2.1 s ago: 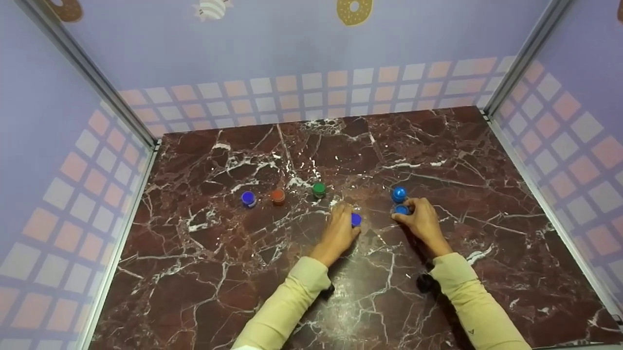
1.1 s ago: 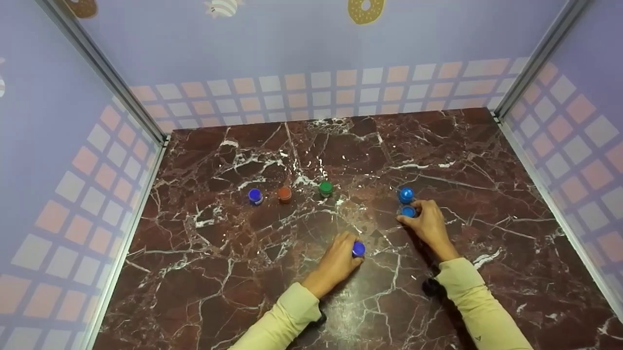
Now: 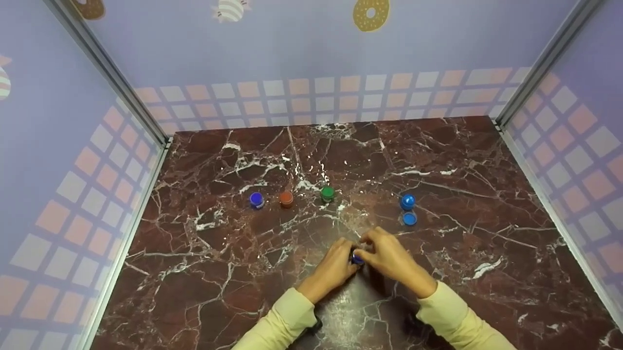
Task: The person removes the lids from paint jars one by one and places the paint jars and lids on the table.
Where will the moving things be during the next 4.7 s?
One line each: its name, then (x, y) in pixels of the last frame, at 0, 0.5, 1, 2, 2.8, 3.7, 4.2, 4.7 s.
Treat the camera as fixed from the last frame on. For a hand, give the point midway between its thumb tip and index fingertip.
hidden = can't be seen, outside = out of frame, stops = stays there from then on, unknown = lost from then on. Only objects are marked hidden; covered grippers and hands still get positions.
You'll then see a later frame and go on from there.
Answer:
right hand: (354, 244) (353, 248) (351, 250) (355, 254) (360, 237) (353, 249) (353, 254) (354, 256)

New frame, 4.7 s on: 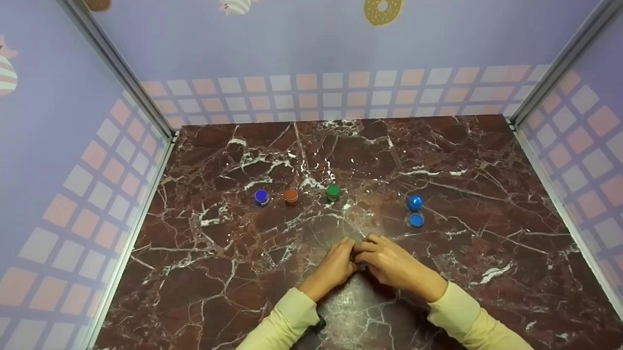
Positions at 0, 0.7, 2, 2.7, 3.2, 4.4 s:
right hand: (358, 257) (367, 235) (358, 254) (359, 245) (365, 237) (356, 252)

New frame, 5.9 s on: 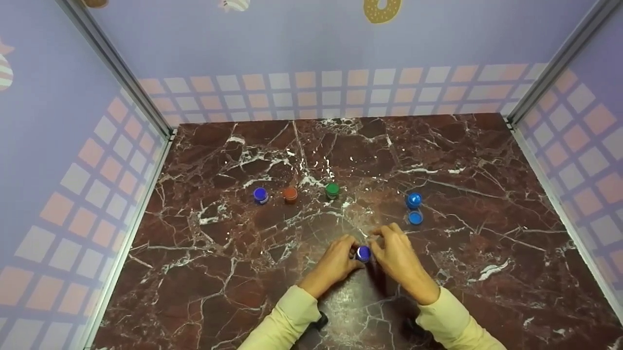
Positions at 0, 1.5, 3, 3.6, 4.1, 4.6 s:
right hand: (368, 233) (356, 250) (363, 234) (358, 245) (357, 247) (355, 249)

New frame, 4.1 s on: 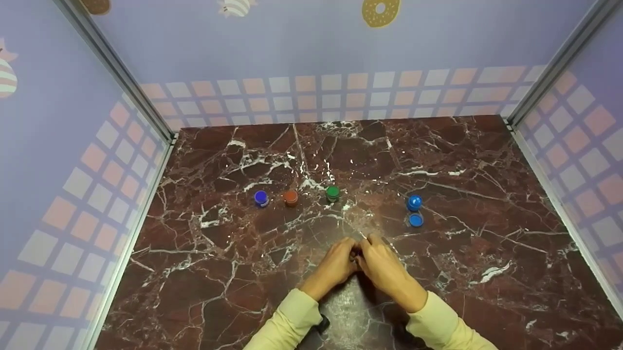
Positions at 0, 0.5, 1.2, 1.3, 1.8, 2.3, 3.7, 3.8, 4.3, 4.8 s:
right hand: (358, 249) (356, 252) (357, 255) (360, 248) (363, 240) (359, 247) (363, 235) (363, 234) (359, 244) (359, 250)

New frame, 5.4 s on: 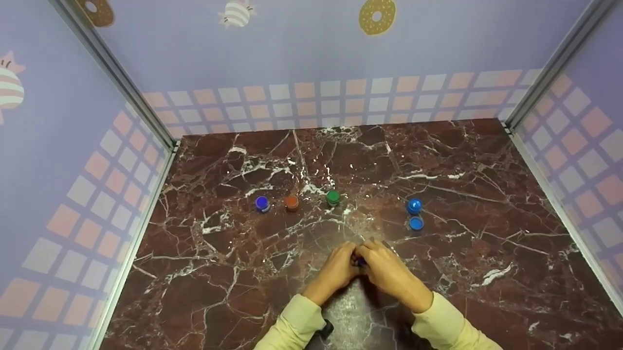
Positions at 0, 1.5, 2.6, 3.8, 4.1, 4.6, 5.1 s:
dark blue paint jar: (358, 262) (368, 260) (377, 251) (385, 213) (383, 206) stops
dark blue jar lid: (361, 260) (385, 260) (403, 266) (407, 258) (405, 254) (400, 245) (388, 231)
left hand: (358, 261) (362, 257) (374, 248) (382, 210) (380, 203) stops
right hand: (359, 257) (380, 255) (395, 261) (398, 253) (397, 249) (393, 240) (383, 228)

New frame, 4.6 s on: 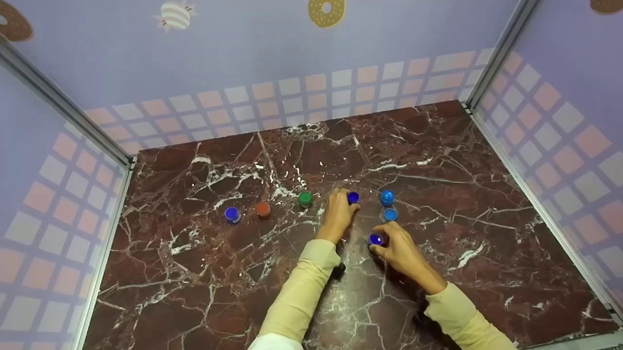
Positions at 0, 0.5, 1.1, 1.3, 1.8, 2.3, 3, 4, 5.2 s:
dark blue jar lid: (376, 239) (363, 227) (359, 223) stops
green paint jar with lid: (305, 199) (305, 199) (305, 199) (305, 199) (305, 199) (305, 199) (305, 199) (305, 199) (312, 217)
left hand: (352, 196) (350, 196) (350, 198) (349, 198) (350, 199) (339, 198) (310, 204) (297, 198) (311, 214)
right hand: (368, 235) (358, 224) (353, 221) (353, 220) (354, 219) (353, 218) (353, 210) (320, 205) (315, 213)

